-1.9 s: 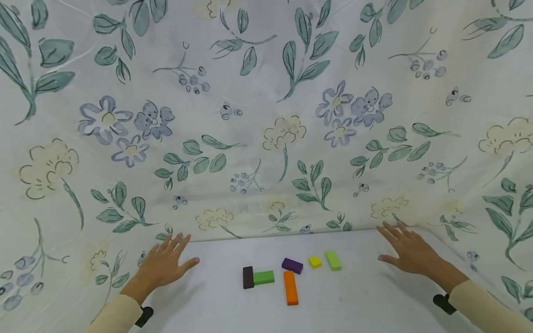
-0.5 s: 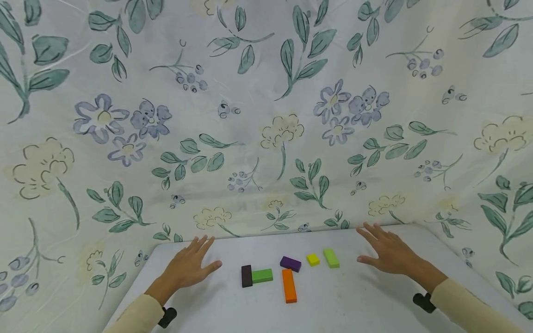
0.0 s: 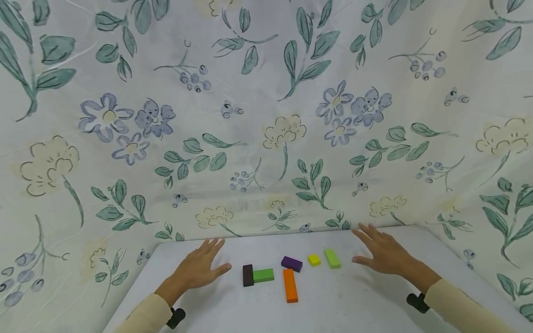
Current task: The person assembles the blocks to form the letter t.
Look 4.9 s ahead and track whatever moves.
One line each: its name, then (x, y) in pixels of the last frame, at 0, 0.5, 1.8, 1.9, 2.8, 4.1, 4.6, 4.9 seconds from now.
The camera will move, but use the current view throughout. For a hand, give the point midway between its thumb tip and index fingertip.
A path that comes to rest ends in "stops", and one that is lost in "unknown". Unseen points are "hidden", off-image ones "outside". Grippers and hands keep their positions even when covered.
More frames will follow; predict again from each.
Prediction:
left hand: (222, 252) (231, 255) (252, 261) (254, 262) (280, 276) (288, 288) stops
right hand: (348, 244) (341, 246) (317, 252) (315, 252) (302, 260) (296, 268) stops

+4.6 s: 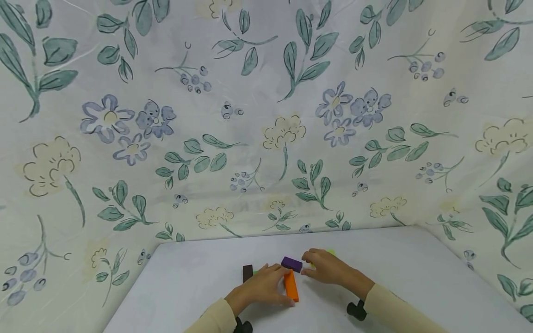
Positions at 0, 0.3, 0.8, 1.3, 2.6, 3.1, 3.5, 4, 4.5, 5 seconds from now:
orange block: (291, 287) (292, 286) (292, 287) (294, 288) (298, 312) stops
left hand: (288, 288) (288, 288) (289, 287) (291, 290) (296, 315) (293, 320) stops

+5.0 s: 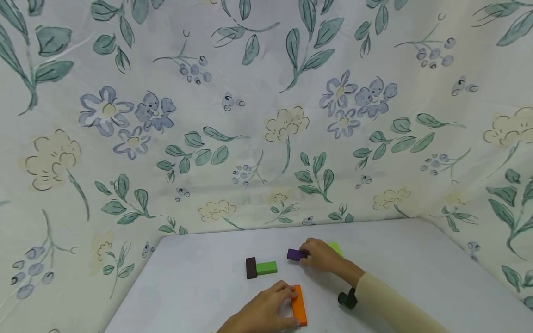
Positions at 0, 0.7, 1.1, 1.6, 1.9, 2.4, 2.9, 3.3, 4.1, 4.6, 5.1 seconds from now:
purple block: (297, 255) (310, 258) (309, 265) (307, 269) (306, 271) (305, 277) stops
right hand: (295, 258) (307, 261) (308, 267) (305, 272) (304, 274) (303, 279) stops

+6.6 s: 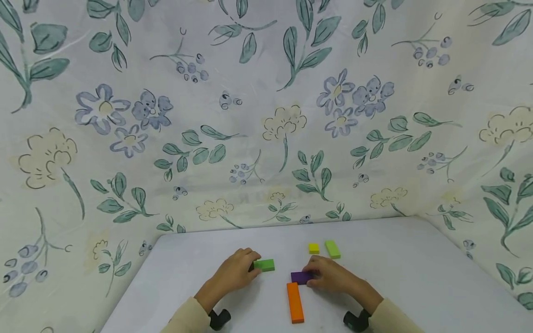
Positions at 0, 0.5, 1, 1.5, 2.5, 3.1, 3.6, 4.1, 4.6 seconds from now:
green block: (264, 265) (264, 265) (265, 265) (265, 265) (272, 266) (276, 272) (278, 276) stops
left hand: (256, 266) (255, 267) (254, 267) (255, 268) (262, 270) (265, 275) (269, 280) stops

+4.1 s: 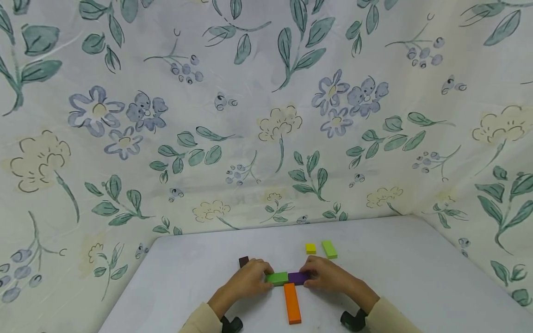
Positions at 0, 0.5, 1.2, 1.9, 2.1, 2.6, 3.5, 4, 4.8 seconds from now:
left hand: (268, 283) (268, 284) (268, 284) (269, 284) (269, 285) (263, 268) (240, 266) (239, 269) (242, 265)

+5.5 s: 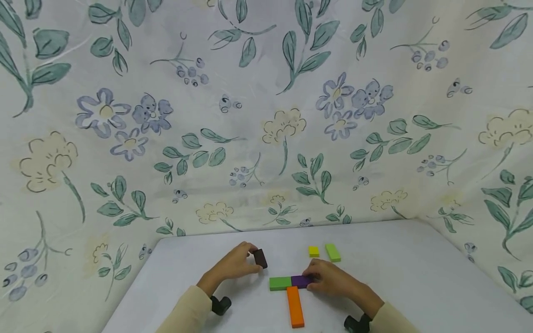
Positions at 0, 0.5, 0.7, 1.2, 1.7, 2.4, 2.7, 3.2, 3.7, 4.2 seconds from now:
dark brown block: (260, 258) (272, 255) (276, 257) (285, 260) (289, 264) stops
left hand: (254, 260) (266, 258) (270, 259) (279, 262) (283, 266) (283, 268) (283, 269) (283, 269) (285, 271) (288, 279)

